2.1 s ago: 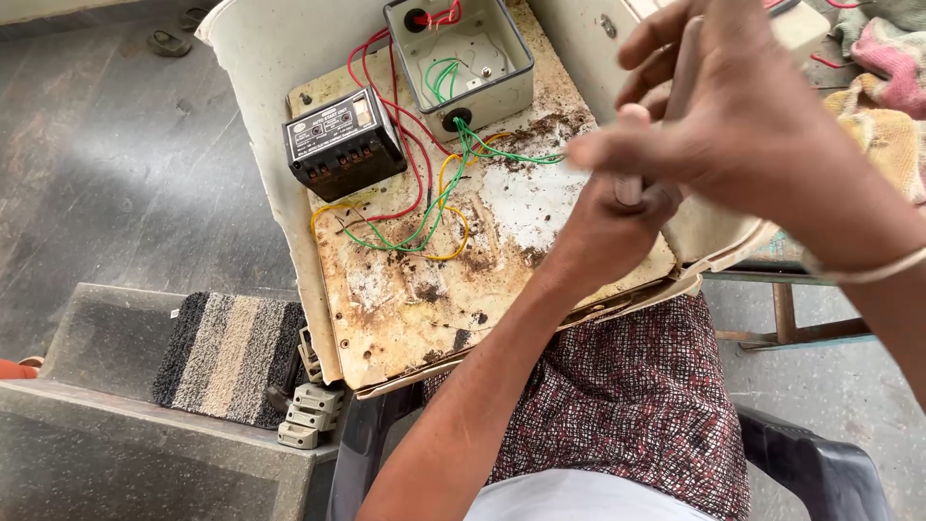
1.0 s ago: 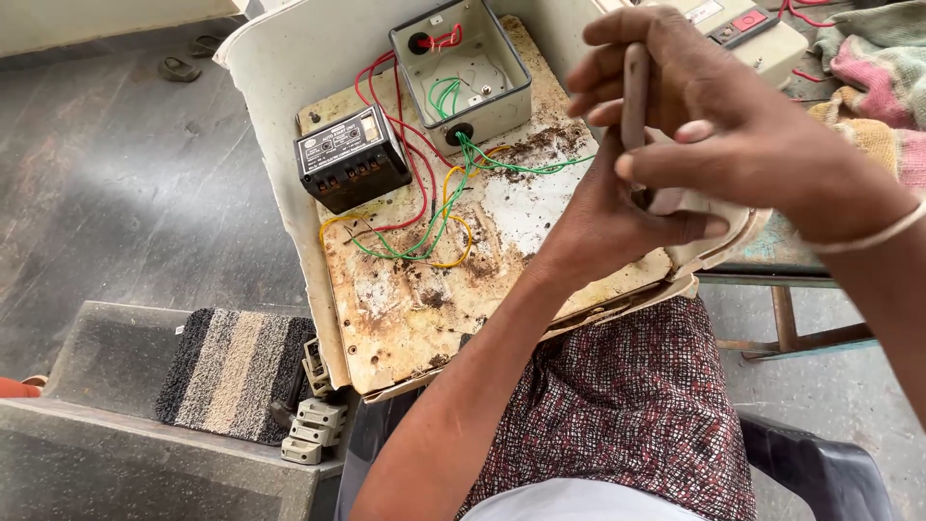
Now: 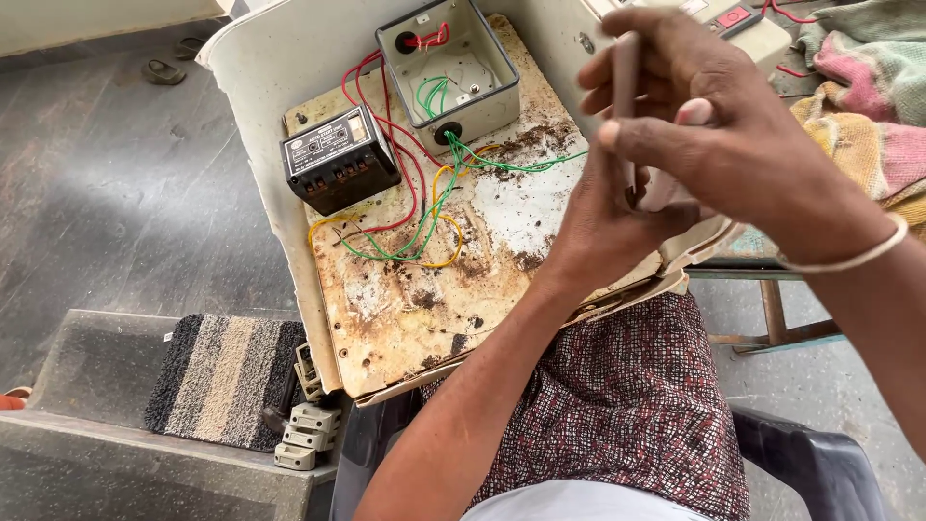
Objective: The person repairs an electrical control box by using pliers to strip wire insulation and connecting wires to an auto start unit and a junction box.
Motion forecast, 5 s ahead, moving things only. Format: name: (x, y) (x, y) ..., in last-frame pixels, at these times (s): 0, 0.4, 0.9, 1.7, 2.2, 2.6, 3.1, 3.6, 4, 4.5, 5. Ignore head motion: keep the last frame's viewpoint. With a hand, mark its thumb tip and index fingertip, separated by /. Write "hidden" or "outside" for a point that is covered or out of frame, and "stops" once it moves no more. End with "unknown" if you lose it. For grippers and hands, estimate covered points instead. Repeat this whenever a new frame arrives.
pliers with pale pink handles: (637, 162) (635, 178) (642, 157) (639, 173) (642, 189) (638, 167) (641, 166) (646, 169) (644, 161) (640, 168) (653, 162)
left hand: (705, 202)/(662, 104) (677, 186)/(677, 159) (709, 217)/(670, 145) (679, 190)/(673, 190) (694, 221)/(653, 171) (679, 179)/(679, 177) (706, 213)/(662, 113) (697, 187)/(686, 172) (699, 211)/(662, 121) (683, 184)/(683, 168) (662, 234)/(643, 177)
right hand: (596, 134)/(621, 14) (667, 77)/(582, 98) (631, 152)/outside (671, 81)/(605, 45) (655, 165)/(577, 69) (660, 92)/(611, 66) (651, 149)/outside (711, 70)/(620, 71) (634, 135)/(629, 43) (667, 87)/(615, 40) (653, 152)/outside

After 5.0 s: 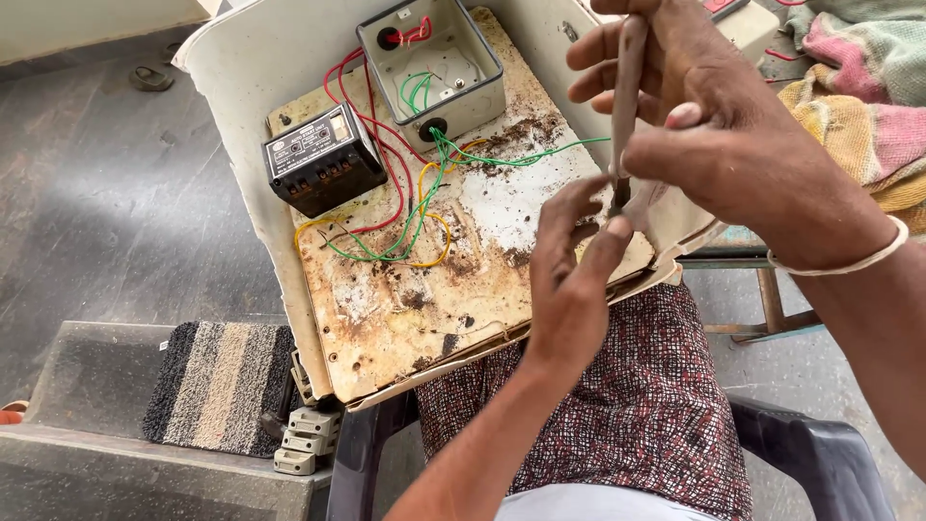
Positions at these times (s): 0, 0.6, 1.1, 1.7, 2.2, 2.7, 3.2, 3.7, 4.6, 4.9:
pliers with pale pink handles: (629, 162) (635, 196) (627, 200) (616, 188) (632, 163) (606, 135) (627, 125) (629, 160) (622, 122) (630, 159)
left hand: (642, 233)/(623, 177) (589, 286)/(629, 260) (611, 266)/(572, 212) (672, 181)/(661, 171) (688, 169)/(619, 125) (661, 128)/(639, 144) (694, 151)/(638, 86) (680, 173)/(659, 133) (690, 154)/(614, 96) (666, 167)/(638, 126)
right hand: (627, 153)/outside (641, 196)/(565, 56) (651, 195)/(560, 68) (680, 111)/(586, 125) (634, 97)/(589, 64) (566, 80)/(593, 89) (646, 154)/(579, 12) (665, 89)/(569, 41) (605, 126)/outside (652, 117)/(560, 20)

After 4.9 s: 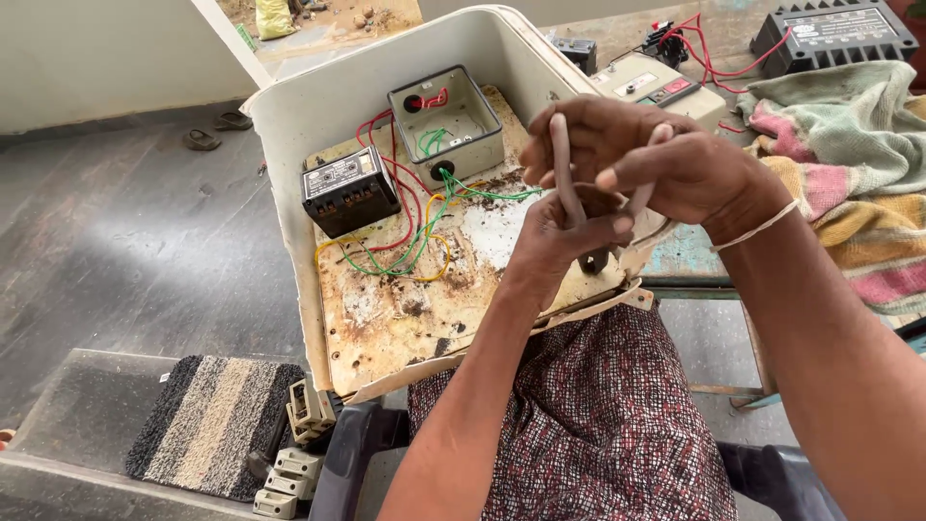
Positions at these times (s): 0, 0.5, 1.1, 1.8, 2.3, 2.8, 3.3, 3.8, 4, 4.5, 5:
pliers with pale pink handles: (596, 214) (591, 185) (592, 203) (598, 216) (594, 217) (591, 221) (589, 224) (591, 218) (592, 216) (592, 217) (599, 218)
left hand: (628, 225)/(609, 195) (627, 203)/(625, 201) (651, 234)/(608, 166) (580, 227)/(575, 204) (577, 276)/(578, 254) (589, 313)/(607, 296) (583, 327)/(587, 318) (574, 292)/(582, 280) (589, 297)/(589, 277) (582, 288)/(603, 270) (573, 290)/(595, 273)
right hand: (603, 179)/(541, 112) (539, 152)/(618, 71) (622, 203)/(549, 102) (603, 162)/(556, 121) (595, 175)/(548, 127) (592, 186)/(544, 136) (595, 190)/(545, 140) (597, 182)/(547, 134) (600, 179)/(547, 132) (595, 180)/(545, 133) (630, 159)/(563, 147)

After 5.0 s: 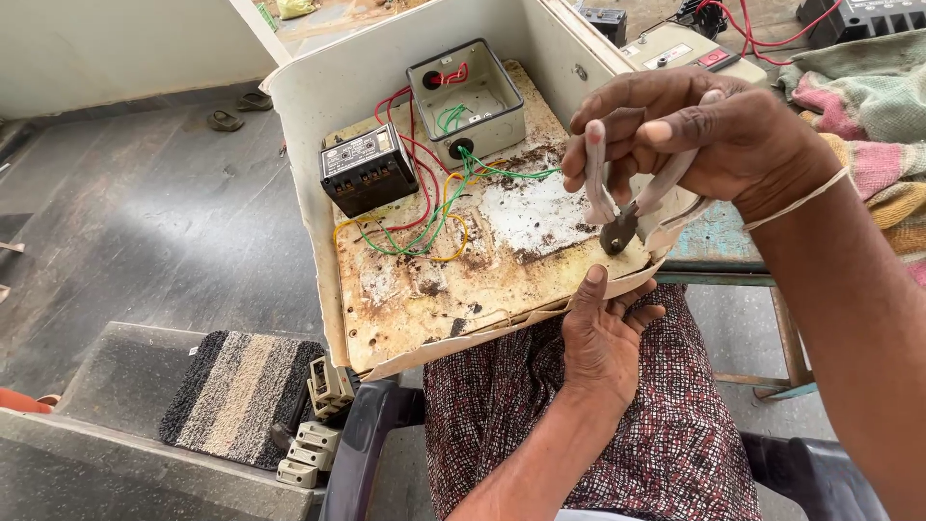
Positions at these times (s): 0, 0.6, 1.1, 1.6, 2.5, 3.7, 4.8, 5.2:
pliers with pale pink handles: (624, 200) (623, 190) (617, 199) (622, 189) (621, 199) (620, 191) (605, 169) (577, 167)
left hand: (594, 275)/(618, 259) (592, 275)/(615, 262) (591, 276)/(617, 265) (598, 276)/(619, 261) (595, 275)/(621, 264) (597, 274)/(619, 264) (582, 228)/(596, 220) (606, 205)/(563, 160)
right hand: (658, 136)/(586, 124) (640, 118)/(598, 58) (643, 107)/(563, 99) (641, 120)/(610, 49) (642, 146)/(574, 93) (647, 128)/(592, 56) (639, 69)/(590, 59) (609, 78)/(568, 19)

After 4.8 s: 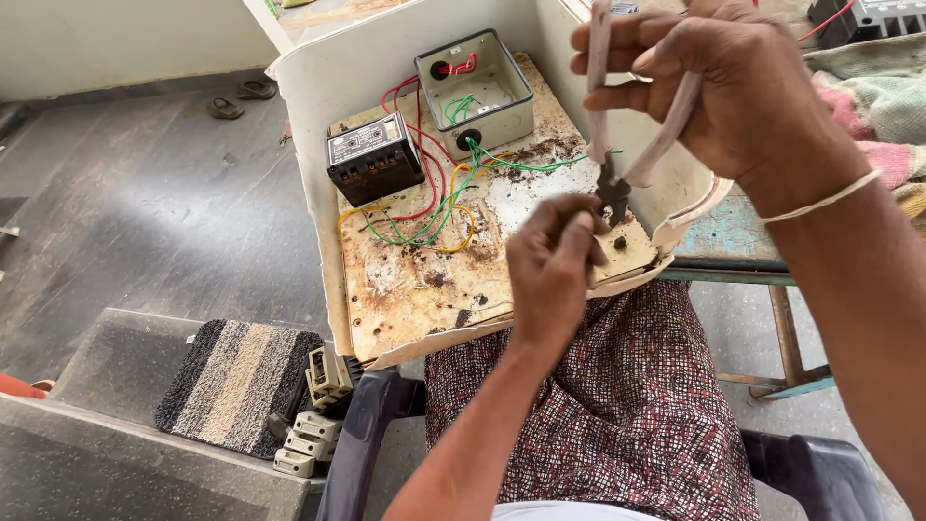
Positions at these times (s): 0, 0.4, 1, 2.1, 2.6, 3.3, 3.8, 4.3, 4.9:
pliers with pale pink handles: (619, 159) (588, 158) (638, 175) (647, 161) (653, 144) (642, 146) (635, 181) (628, 148) (630, 142)
left hand: (591, 221)/(605, 212) (615, 198)/(573, 152) (657, 207)/(634, 153) (698, 184)/(662, 126) (693, 166)/(682, 148) (688, 170)/(685, 148) (678, 184)/(666, 142) (688, 173)/(657, 116) (663, 173)/(663, 174)
right hand: (659, 57)/(609, 46) (625, 67)/(585, 6) (663, 99)/(623, 13) (642, 96)/(644, 22) (619, 70)/(642, 18) (639, 51)/(643, 28) (650, 105)/(593, 89) (595, 114)/(640, 20) (593, 83)/(615, 37)

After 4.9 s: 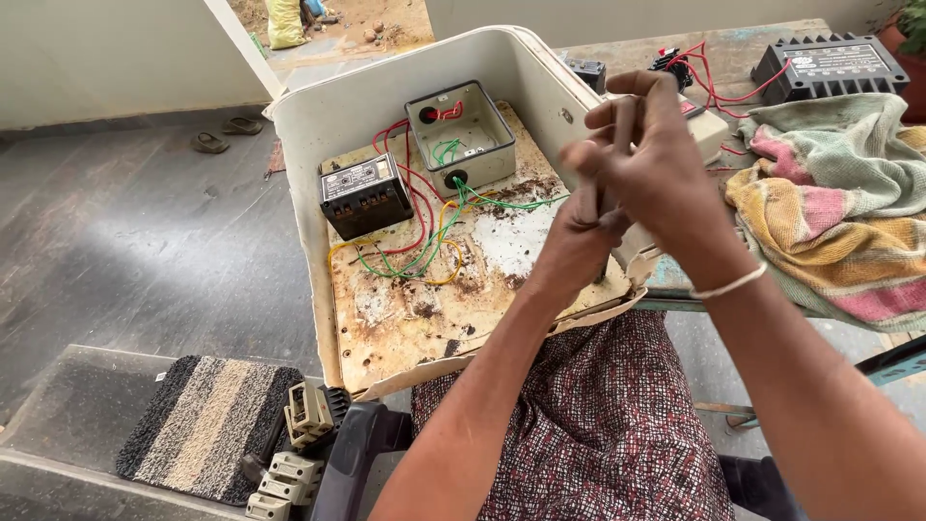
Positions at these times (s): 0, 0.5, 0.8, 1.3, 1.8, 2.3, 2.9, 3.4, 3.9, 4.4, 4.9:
pliers with pale pink handles: (602, 191) (599, 224) (601, 197) (600, 219) (604, 196) (600, 225) (600, 224) (599, 196) (603, 220) (600, 196) (605, 221)
left hand: (632, 218)/(633, 219) (634, 227)/(624, 206) (630, 217)/(628, 217) (633, 228)/(625, 211) (648, 232)/(624, 190) (634, 227)/(635, 209) (631, 231)/(609, 188) (637, 215)/(632, 207) (627, 219)/(622, 183) (631, 220)/(627, 209) (637, 226)/(621, 196)
right hand: (568, 142)/(586, 102) (611, 147)/(563, 143) (557, 163)/(594, 103) (609, 141)/(565, 146) (577, 180)/(606, 93) (600, 153)/(558, 152) (604, 169)/(568, 137) (561, 165)/(597, 104) (622, 167)/(577, 146) (558, 178)/(606, 102) (629, 173)/(590, 130)

